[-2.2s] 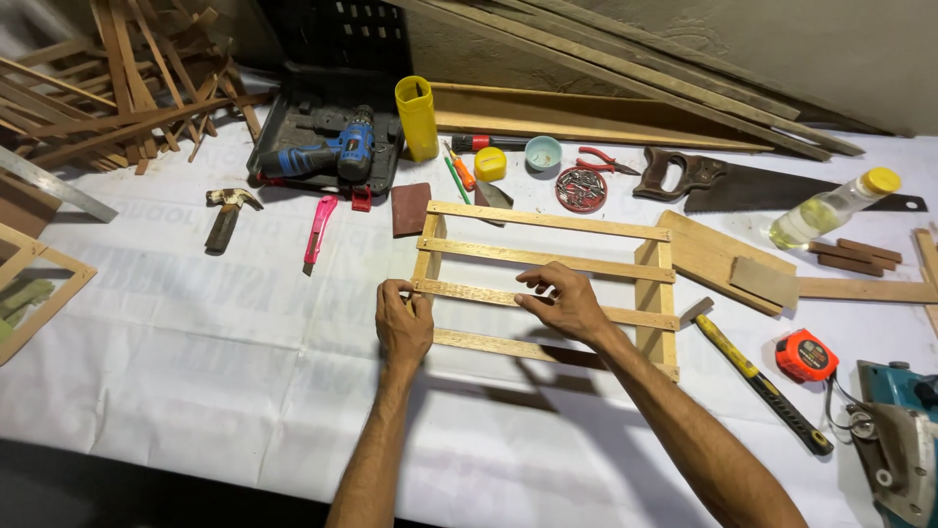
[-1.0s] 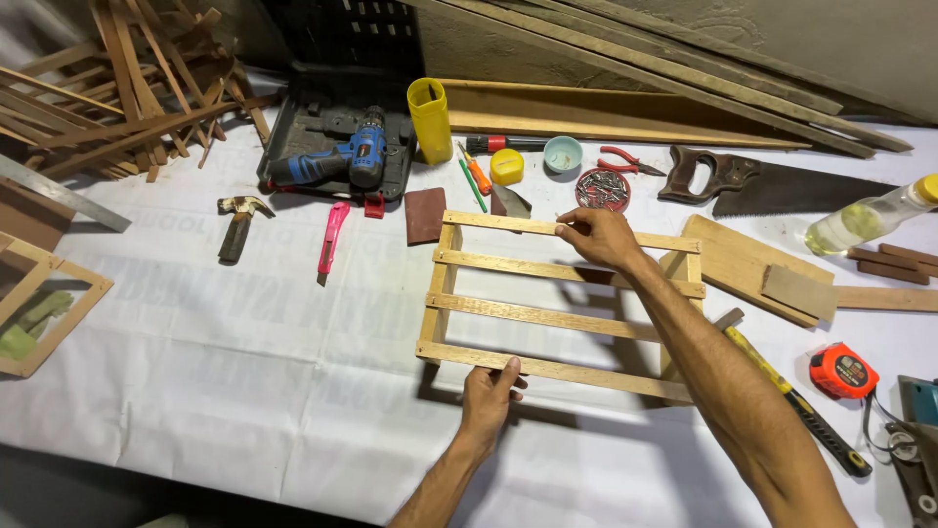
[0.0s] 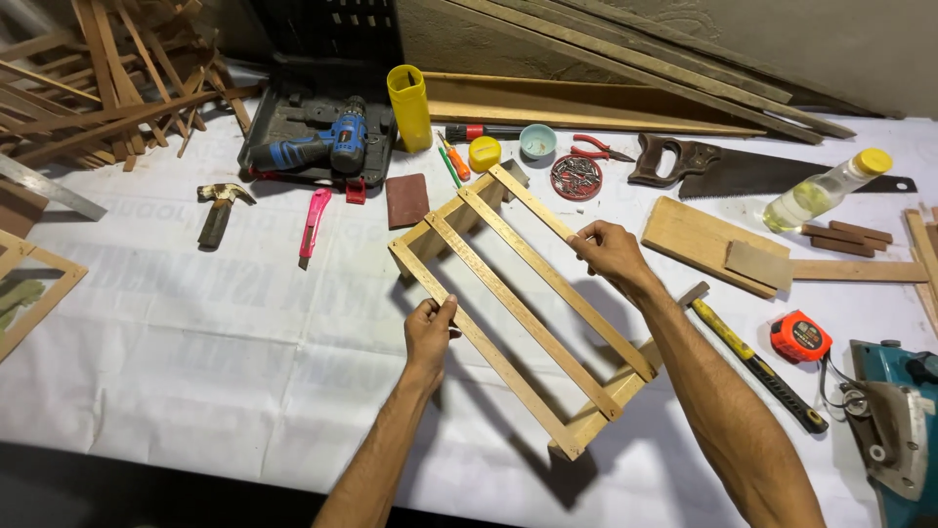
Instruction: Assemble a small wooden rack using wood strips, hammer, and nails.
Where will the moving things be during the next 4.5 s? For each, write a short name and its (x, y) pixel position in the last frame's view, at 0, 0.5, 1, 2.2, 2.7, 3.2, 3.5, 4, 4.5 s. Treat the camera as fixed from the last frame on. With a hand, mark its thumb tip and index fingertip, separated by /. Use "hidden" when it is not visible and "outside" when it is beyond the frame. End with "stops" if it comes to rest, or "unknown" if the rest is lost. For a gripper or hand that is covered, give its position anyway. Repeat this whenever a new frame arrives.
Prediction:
slatted wooden rack: (525, 301) (531, 296) (507, 293) (503, 290) (519, 286) stops
left hand: (452, 296)/(454, 313) (452, 270)/(457, 285) (441, 241)/(446, 252) (444, 234)/(452, 242) (465, 223)/(449, 212) (690, 235)/(688, 219) (755, 275)/(760, 244) (736, 277)/(745, 252) (756, 251)/(745, 244)
right hand: (570, 242)/(578, 249) (582, 247)/(590, 256) (572, 268)/(576, 281) (570, 273)/(573, 283) (587, 272)/(591, 284) (736, 299)/(734, 310) (795, 296)/(809, 288) (765, 290)/(777, 262) (776, 258)/(765, 238)

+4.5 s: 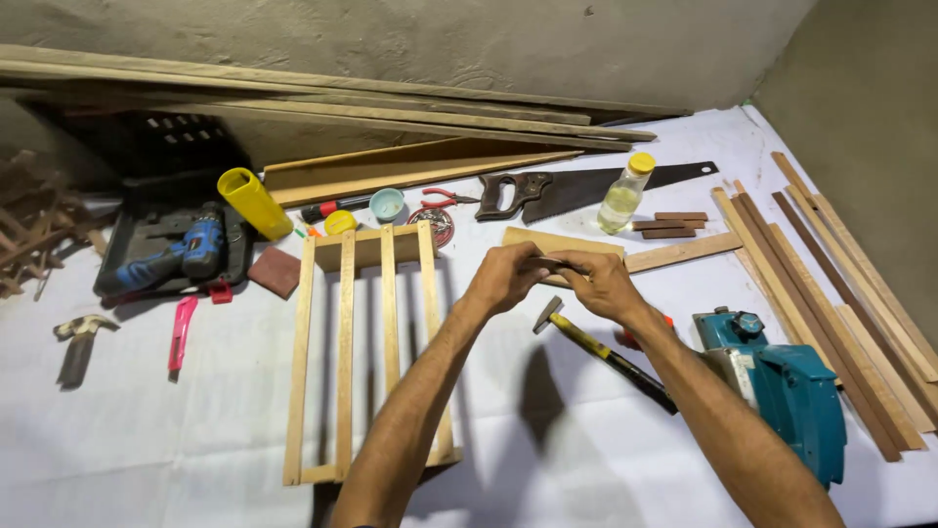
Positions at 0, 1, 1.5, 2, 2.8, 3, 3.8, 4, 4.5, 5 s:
grey-tan sandpaper piece: (548, 265) (420, 303) (420, 277) (437, 375) (417, 262) (419, 276) (382, 364) (380, 317) (374, 257) (392, 347)
left hand: (544, 267)/(537, 262) (404, 325)/(413, 298) (410, 293)/(412, 273) (421, 411)/(428, 378) (405, 284)/(407, 265) (407, 302)/(409, 281) (374, 395)/(380, 366) (377, 346)/(379, 321) (361, 277)/(368, 261) (380, 380)/(382, 355)
right hand: (560, 270)/(548, 253) (465, 324)/(419, 302) (459, 299)/(422, 275) (490, 398)/(440, 379) (448, 282)/(418, 263) (454, 298)/(423, 281) (426, 382)/(385, 368) (426, 344)/(385, 325) (413, 274)/(380, 264) (436, 374)/(397, 356)

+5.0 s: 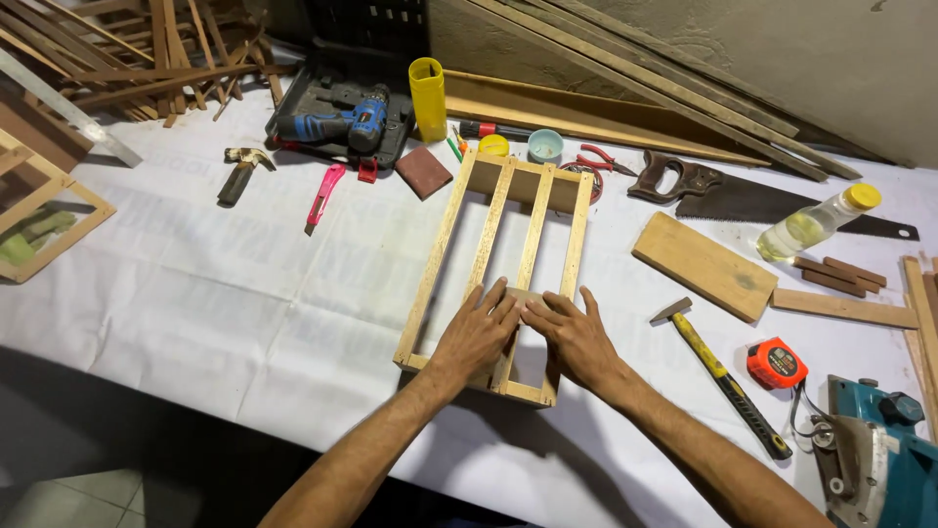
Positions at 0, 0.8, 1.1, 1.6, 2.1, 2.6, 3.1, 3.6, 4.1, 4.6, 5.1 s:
grey-tan sandpaper piece: (520, 299) (529, 240) (491, 294) (492, 241) (501, 247) (460, 285) (471, 237) (466, 242) (559, 263) (689, 313) (712, 330)
left hand: (500, 326)/(509, 304) (500, 239)/(511, 224) (454, 297)/(469, 277) (458, 236)/(472, 221) (462, 248)/(479, 231) (428, 286)/(438, 269) (439, 232)/(449, 217) (441, 240)/(446, 231) (545, 241)/(536, 235) (693, 295)/(685, 284) (717, 303)/(711, 279)
right hand: (555, 342)/(526, 310) (552, 262)/(527, 231) (506, 313)/(475, 281) (495, 250)/(477, 222) (515, 265)/(489, 238) (478, 294)/(442, 272) (486, 244)/(455, 221) (493, 248)/(455, 230) (572, 256)/(565, 244) (743, 313)/(741, 298) (783, 326)/(791, 305)

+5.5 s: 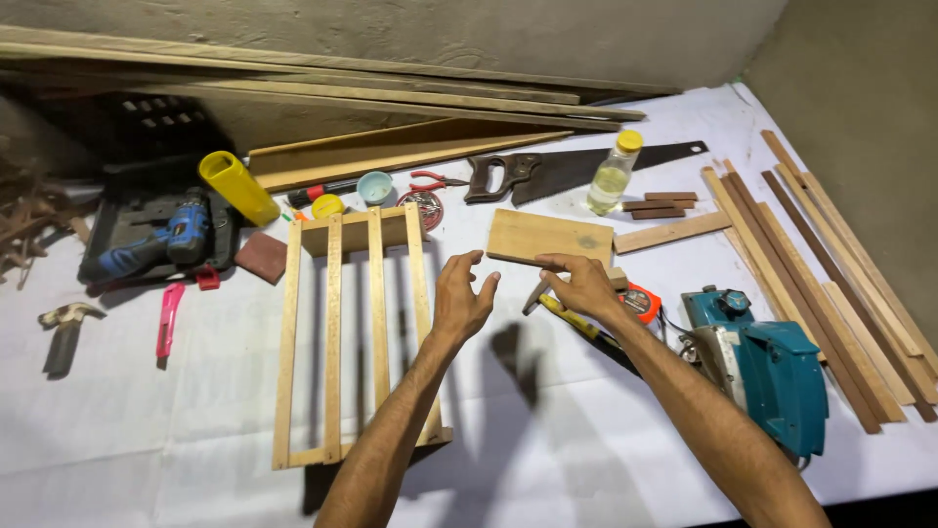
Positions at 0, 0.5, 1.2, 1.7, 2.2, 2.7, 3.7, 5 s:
slatted wooden rack: (358, 330) (358, 330) (358, 330) (331, 318) (288, 317) (312, 316) (361, 327) (364, 321)
left hand: (496, 276)/(480, 252) (356, 289)/(338, 270) (325, 300)/(303, 271) (363, 298)/(328, 269) (341, 283)/(293, 262) (348, 297)/(307, 267) (287, 291)/(295, 286) (334, 288)/(308, 266)
right hand: (544, 273)/(540, 257) (420, 282)/(424, 267) (429, 282)/(431, 285) (399, 272)/(399, 278) (344, 262)/(340, 276) (376, 261)/(369, 279) (423, 283)/(420, 302) (448, 278)/(459, 297)

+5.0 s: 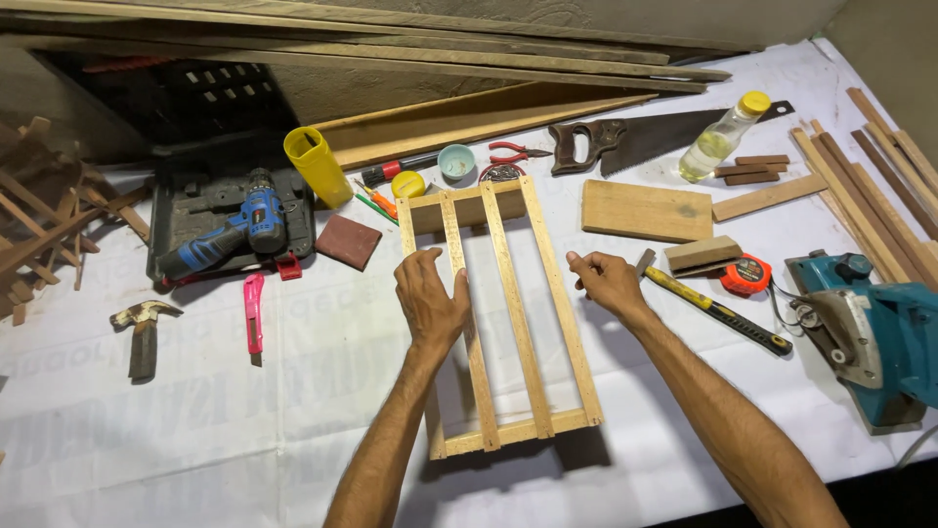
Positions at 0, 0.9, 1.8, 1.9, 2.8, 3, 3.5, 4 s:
hammer with yellow and black handle: (709, 305) (634, 233) (562, 205) (566, 206) (646, 275) (654, 283) stops
left hand: (462, 274)/(435, 252) (548, 240)/(528, 207) (551, 235)/(529, 200) (551, 235)/(529, 199) (565, 289)/(546, 276) (557, 296)/(543, 279) (415, 292)/(398, 283) (427, 283)/(425, 281)
right hand: (571, 257)/(575, 275) (626, 232)/(619, 213) (559, 199)/(545, 170) (561, 200)/(548, 175) (624, 268)/(624, 253) (603, 257)/(600, 250) (533, 266)/(533, 259) (537, 275)/(537, 267)

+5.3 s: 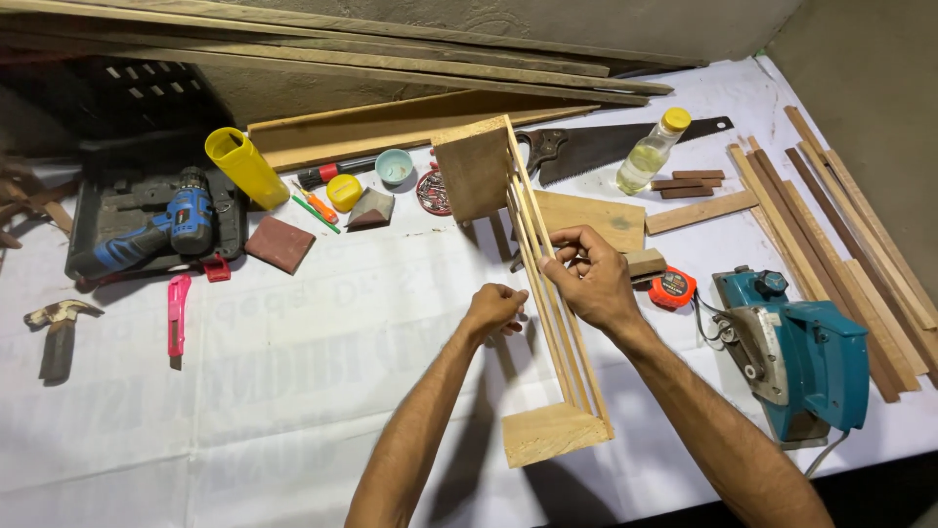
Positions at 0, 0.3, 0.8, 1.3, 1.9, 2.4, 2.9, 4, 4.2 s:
slatted wooden rack: (539, 290) (573, 292) (580, 286) (487, 288) (416, 336) (419, 344) stops
left hand: (527, 291)/(522, 305) (554, 297)/(546, 316) (551, 293)/(541, 302) (435, 301)/(421, 302) (354, 351)/(340, 355) (361, 356)/(341, 349) (388, 304)/(374, 294) (421, 355)/(390, 344) (402, 334)/(379, 325)
right hand: (545, 265)/(550, 246) (606, 265)/(609, 244) (632, 251)/(631, 230) (553, 264)/(551, 245) (474, 318)/(477, 308) (478, 328)/(483, 317) (493, 309)/(500, 296) (422, 219)/(412, 198) (422, 217)/(413, 197)

